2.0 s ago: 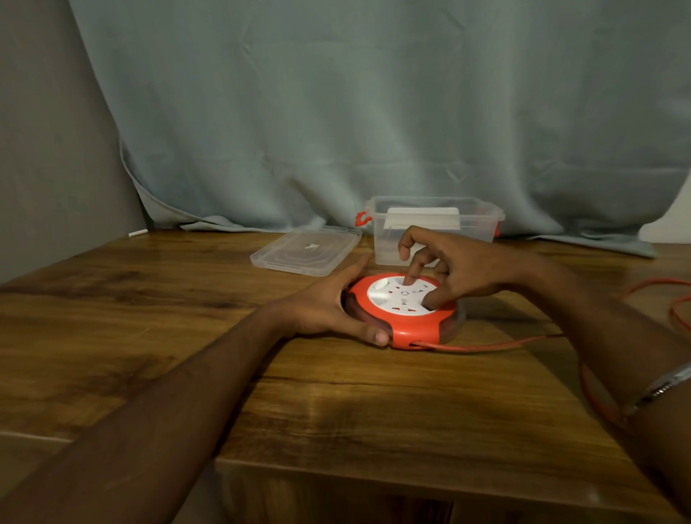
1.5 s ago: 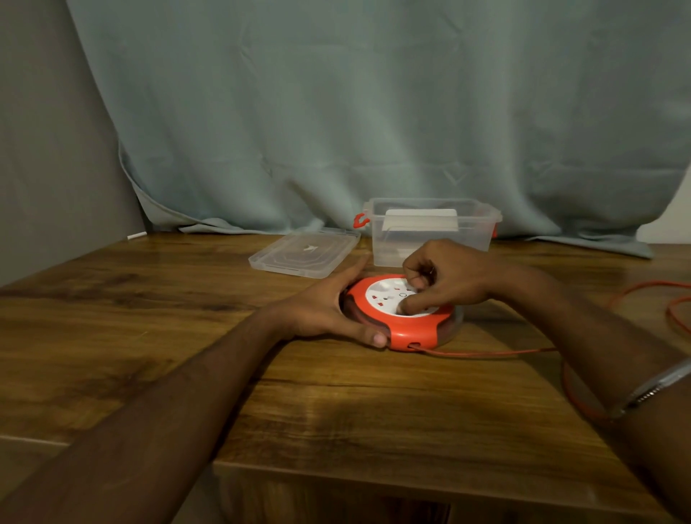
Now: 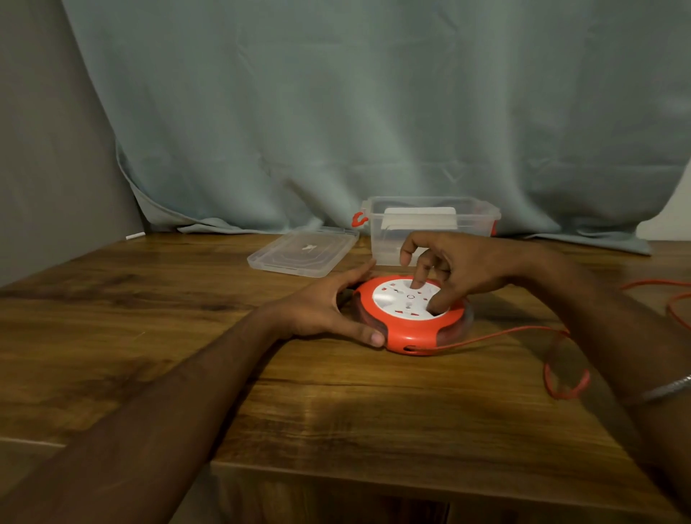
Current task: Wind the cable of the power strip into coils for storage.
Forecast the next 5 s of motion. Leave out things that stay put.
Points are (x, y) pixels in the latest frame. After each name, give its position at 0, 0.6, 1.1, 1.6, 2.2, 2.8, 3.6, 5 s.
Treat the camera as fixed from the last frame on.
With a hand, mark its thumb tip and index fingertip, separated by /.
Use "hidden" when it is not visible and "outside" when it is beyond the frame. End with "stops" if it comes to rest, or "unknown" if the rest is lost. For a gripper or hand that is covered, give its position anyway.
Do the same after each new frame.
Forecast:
right hand: (431, 311)/(405, 269) (405, 309)/(427, 295) (395, 295)/(415, 298) (436, 301)/(400, 278) (413, 307)/(429, 290) (391, 298)/(435, 294) (434, 299)/(423, 276) (416, 290)/(396, 272)

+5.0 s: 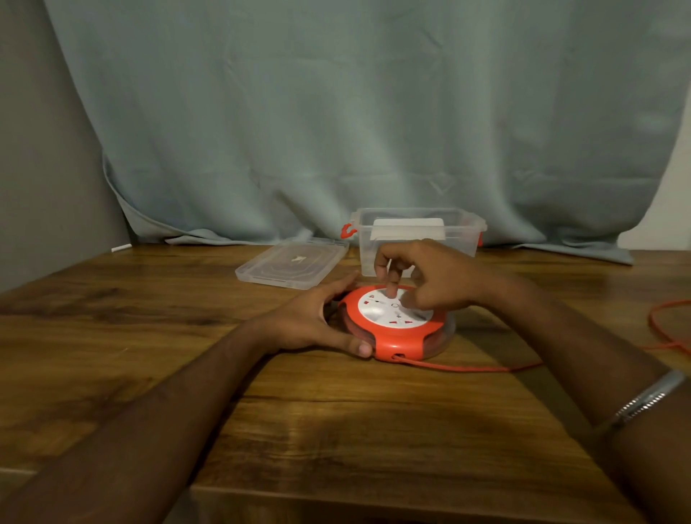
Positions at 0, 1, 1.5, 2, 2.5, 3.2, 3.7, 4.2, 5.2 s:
right hand: (404, 302)/(384, 284) (395, 318)/(422, 305) (372, 309)/(412, 308) (414, 311)/(389, 292) (400, 320)/(394, 277) (376, 303)/(413, 308) (417, 310)/(395, 284) (398, 319)/(404, 301) (415, 310)/(392, 291)

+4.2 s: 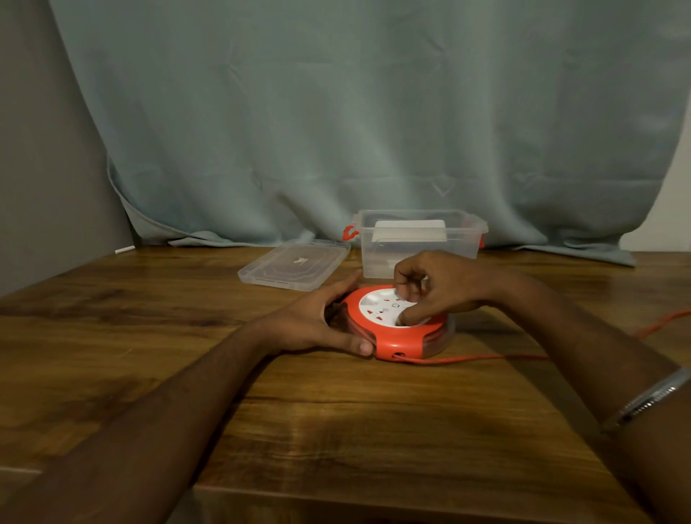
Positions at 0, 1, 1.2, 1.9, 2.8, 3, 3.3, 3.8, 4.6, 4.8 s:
right hand: (399, 320)/(405, 302) (417, 311)/(394, 292) (418, 312)/(397, 277) (419, 321)/(398, 269) (375, 311)/(419, 310) (386, 306)/(409, 302) (421, 312)/(390, 292) (418, 320)/(396, 272) (386, 317)/(428, 308) (389, 306)/(420, 301)

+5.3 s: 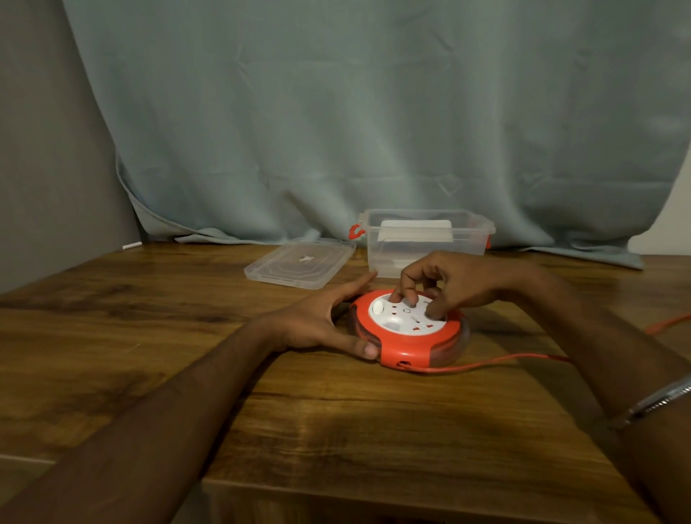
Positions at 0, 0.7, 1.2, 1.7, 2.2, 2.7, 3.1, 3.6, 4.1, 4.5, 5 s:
right hand: (433, 312)/(416, 304) (410, 321)/(431, 305) (388, 313)/(437, 310) (433, 312)/(394, 279) (418, 320)/(397, 269) (394, 318)/(433, 309) (395, 306)/(403, 298) (428, 316)/(400, 281) (403, 320)/(420, 301) (386, 310)/(430, 314) (428, 310)/(393, 296)

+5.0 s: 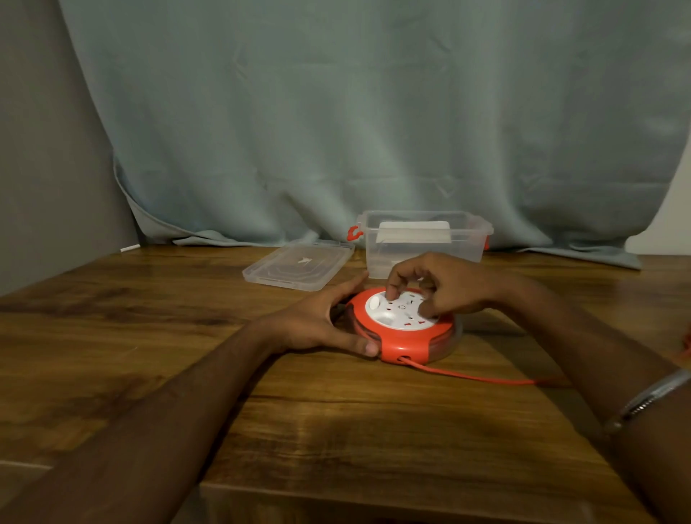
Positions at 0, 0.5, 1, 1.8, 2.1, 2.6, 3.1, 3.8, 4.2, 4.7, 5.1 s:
right hand: (426, 311)/(392, 298) (426, 323)/(403, 268) (399, 320)/(429, 306) (370, 306)/(405, 302) (421, 315)/(409, 301) (397, 320)/(425, 305) (379, 312)/(425, 310) (422, 322)/(407, 281) (400, 319)/(430, 304) (381, 306)/(415, 313) (428, 316)/(407, 291)

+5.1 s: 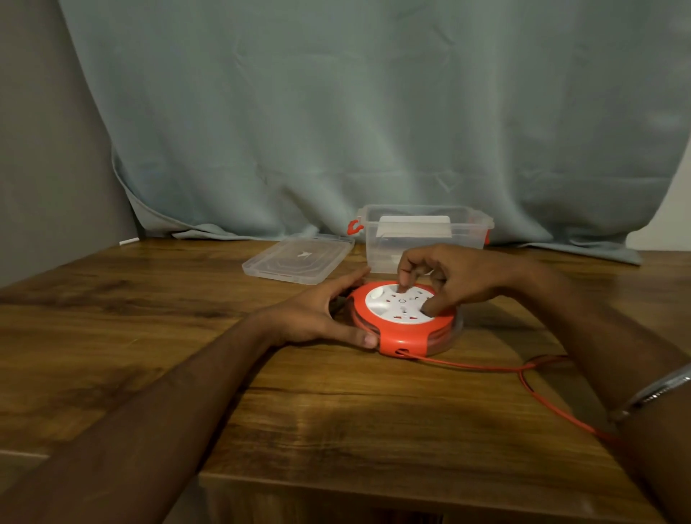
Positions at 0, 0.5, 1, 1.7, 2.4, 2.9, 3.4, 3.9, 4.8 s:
right hand: (427, 310)/(407, 284) (400, 314)/(422, 293) (380, 299)/(409, 313) (397, 315)/(418, 295) (403, 302)/(406, 298) (411, 321)/(415, 282) (388, 305)/(420, 307) (432, 310)/(402, 274) (439, 370)/(394, 360)

